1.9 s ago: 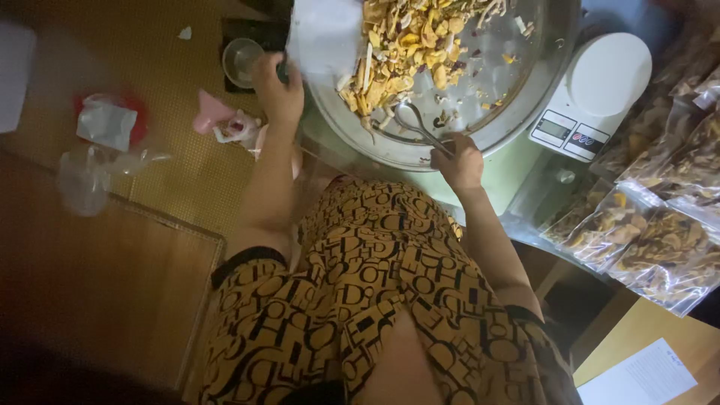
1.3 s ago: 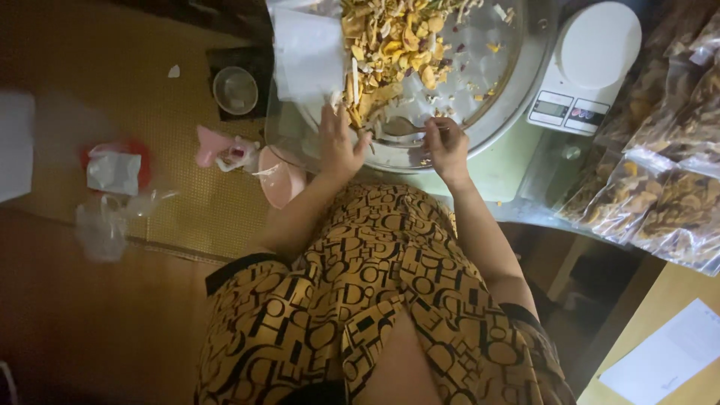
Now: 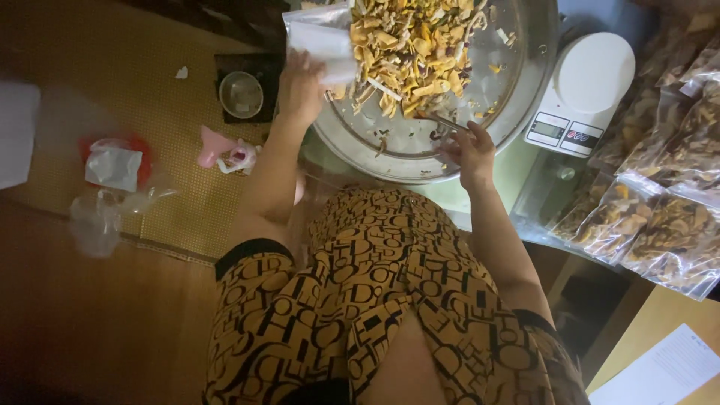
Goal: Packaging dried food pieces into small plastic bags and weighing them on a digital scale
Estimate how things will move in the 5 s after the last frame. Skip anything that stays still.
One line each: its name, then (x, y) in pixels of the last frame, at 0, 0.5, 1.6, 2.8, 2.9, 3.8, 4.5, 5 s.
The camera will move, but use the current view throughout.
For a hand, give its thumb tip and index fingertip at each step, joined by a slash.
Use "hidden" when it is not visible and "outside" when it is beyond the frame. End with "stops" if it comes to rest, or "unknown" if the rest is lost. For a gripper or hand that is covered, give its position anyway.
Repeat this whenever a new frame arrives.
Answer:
metal spoon: (441, 120) (461, 125) stops
stack of empty zip bags: (322, 47) (344, 68) (376, 106) (345, 115) (345, 115) (369, 124) (369, 113) (369, 113)
small clear zip bag: hidden hidden hidden (403, 127) (399, 125) (267, 91) (393, 141) (398, 164)
left hand: (319, 85)/(322, 65) (320, 81)/(326, 82) (393, 134)/(378, 99) (401, 137)/(395, 144) (408, 139)/(400, 148) (280, 107)/(261, 121) (398, 136)/(387, 143) (411, 153)/(396, 160)
right hand: (462, 132)/(470, 122) (444, 153)/(443, 142) (433, 125)/(435, 117) (402, 169)/(417, 147) (397, 169)/(416, 142) (412, 132)/(411, 130) (398, 156)/(405, 136) (401, 162)/(395, 161)

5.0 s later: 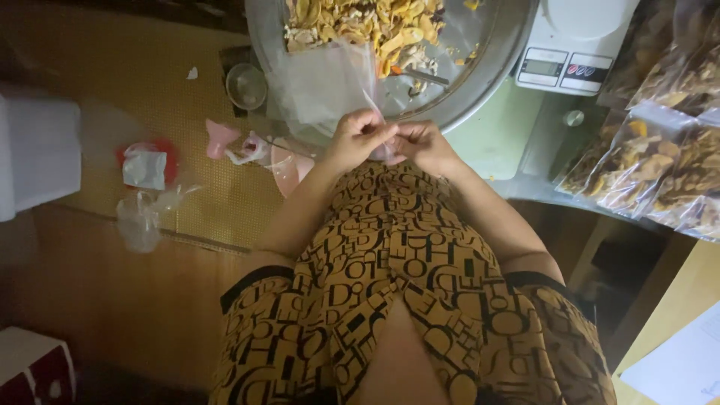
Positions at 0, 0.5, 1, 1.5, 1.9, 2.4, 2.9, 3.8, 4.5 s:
metal spoon: (423, 77) (423, 77) (423, 77) (423, 77) (423, 77) (423, 77) (423, 77) (402, 53) (416, 20)
small clear zip bag: (385, 141) (383, 124) (377, 130) (374, 125) (378, 121) (390, 123) (381, 126) (335, 119) (361, 90)
left hand: (398, 128)/(383, 137) (403, 141)/(391, 150) (397, 140)/(391, 139) (390, 133)/(386, 145) (404, 138)/(387, 145) (367, 133)/(361, 145) (366, 129)/(370, 132) (321, 101)/(324, 99) (349, 74)/(348, 67)
right hand: (387, 139)/(381, 139) (394, 130)/(389, 129) (404, 130)/(394, 123) (394, 145)/(393, 124) (389, 141)/(383, 134) (408, 115)/(410, 108) (402, 116)/(403, 108) (417, 52)/(415, 57) (448, 14)/(439, 16)

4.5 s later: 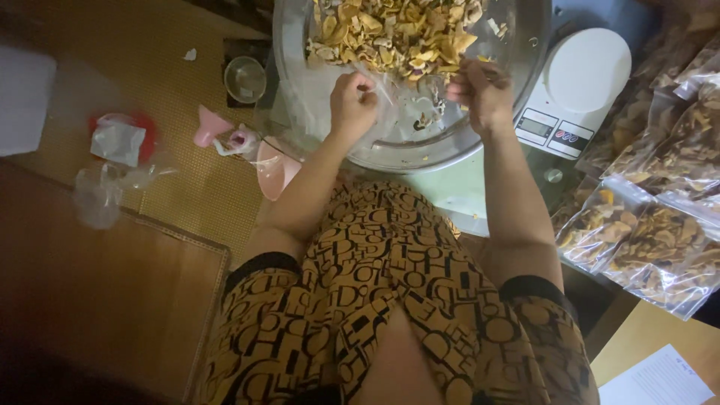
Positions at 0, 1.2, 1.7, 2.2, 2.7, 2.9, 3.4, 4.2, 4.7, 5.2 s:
metal spoon: (459, 74) (438, 53) (458, 85) (444, 75) outside outside (483, 49) (440, 105) (484, 49) (442, 74)
small clear zip bag: (377, 113) (359, 132) (376, 125) (380, 125) (374, 148) (374, 148) (380, 146) (390, 138) (380, 150) (382, 149)
left hand: (368, 95)/(368, 88) (349, 112)/(351, 105) (368, 105)/(366, 98) (373, 110)/(372, 99) (364, 143)/(365, 132) (363, 144)/(365, 134) (370, 136)/(375, 123) (394, 128)/(392, 117) (369, 141)/(367, 130) (374, 142)/(372, 129)
right hand: (473, 63)/(463, 61) (448, 59)/(442, 53) (470, 75)/(458, 72) (476, 103)/(464, 84) outside (512, 0)/outside (502, 39)/(489, 36) (467, 120)/(457, 107) (480, 68)/(478, 61) (461, 68)/(453, 60)

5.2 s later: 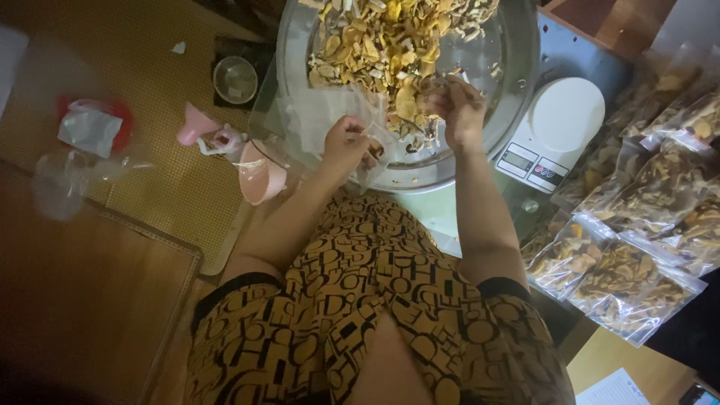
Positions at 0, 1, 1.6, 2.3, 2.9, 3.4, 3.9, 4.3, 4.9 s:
metal spoon: (436, 85) (473, 95) (424, 99) (436, 110) (473, 113) (434, 120) (440, 103) (454, 111) (489, 106)
small clear zip bag: (374, 149) (379, 135) (365, 146) (380, 138) (369, 141) (337, 124) (357, 130) (372, 121) (355, 115)
left hand: (367, 141)/(366, 128) (368, 126)/(367, 113) (356, 138)/(358, 127) (378, 120)/(375, 111) (358, 126)/(359, 109) (323, 112)/(324, 94) (343, 115)/(345, 100) (375, 108)/(374, 91) (342, 107)/(338, 90)
right hand: (455, 82)/(448, 74) (484, 119)/(482, 107) (442, 100)/(436, 93) (460, 115)/(448, 109) (484, 141)/(478, 126) (441, 135)/(436, 126) (456, 111)/(449, 105) (469, 130)/(460, 114) (487, 125)/(491, 114)

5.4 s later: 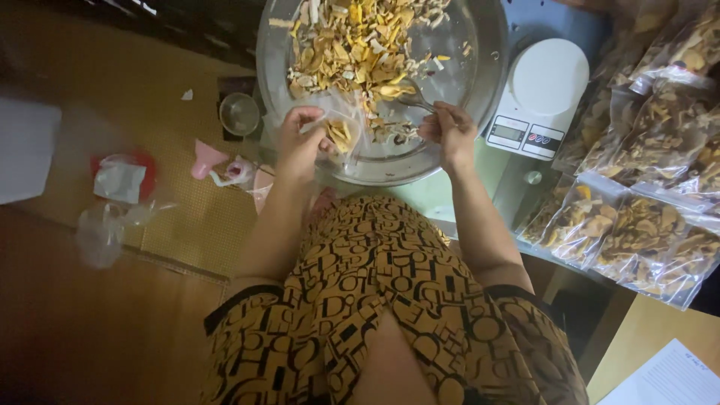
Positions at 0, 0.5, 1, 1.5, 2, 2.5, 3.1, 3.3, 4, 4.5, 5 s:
metal spoon: (412, 100) (403, 108) (400, 124) (422, 112) stops
small clear zip bag: (340, 135) (361, 128) (363, 136) (419, 148) (546, 74) (544, 80) (552, 55) (489, 81) (410, 167) (417, 171) (426, 179)
left hand: (321, 129)/(318, 112) (346, 118)/(345, 101) (353, 131)/(347, 111) (414, 162)/(413, 111) (384, 161)/(387, 139) (372, 160)/(374, 138) (365, 155)/(368, 140) (364, 147)/(364, 130) (390, 142)/(404, 145) (402, 146)/(409, 144) (410, 158)/(415, 154)
right hand: (444, 110)/(437, 105) (425, 143)/(419, 132) (411, 147)/(418, 137) (435, 147)/(426, 143) (554, 107)/(565, 97) (531, 152)/(537, 145) (532, 87)/(531, 86) (496, 107)/(494, 104) (445, 158)/(447, 153) (452, 157)/(454, 152) (455, 162)/(465, 153)

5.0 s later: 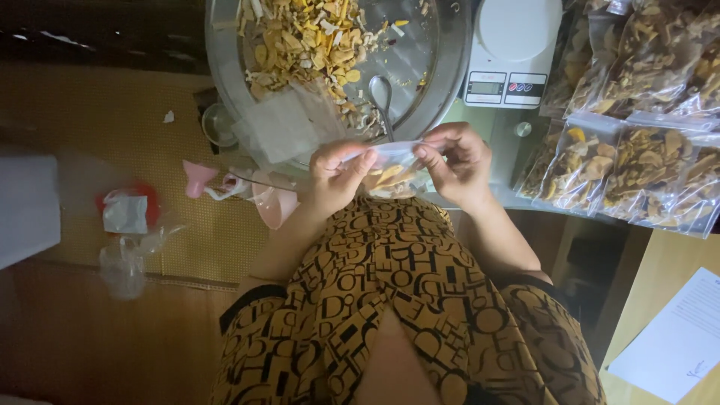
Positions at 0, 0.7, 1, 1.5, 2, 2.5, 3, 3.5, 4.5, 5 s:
small clear zip bag: (395, 170) (392, 162) (397, 157) (393, 159) (377, 146) (402, 149) (400, 154) (423, 133) outside outside
left hand: (373, 152)/(379, 147) (362, 150)/(366, 153) (362, 143)/(372, 146) (379, 150)/(379, 145) (340, 118)/(344, 120) (410, 150)/(398, 134) (393, 143)/(389, 149) (400, 133)/(393, 142) (381, 137)/(391, 132) (380, 139)/(389, 133)
right hand: (421, 146)/(429, 135) (404, 148)/(405, 134) (414, 130)/(417, 112) (400, 147)/(416, 115) (391, 182)/(387, 145) (400, 166)/(410, 147) (401, 182)/(402, 165) (442, 158)/(448, 142) outside outside

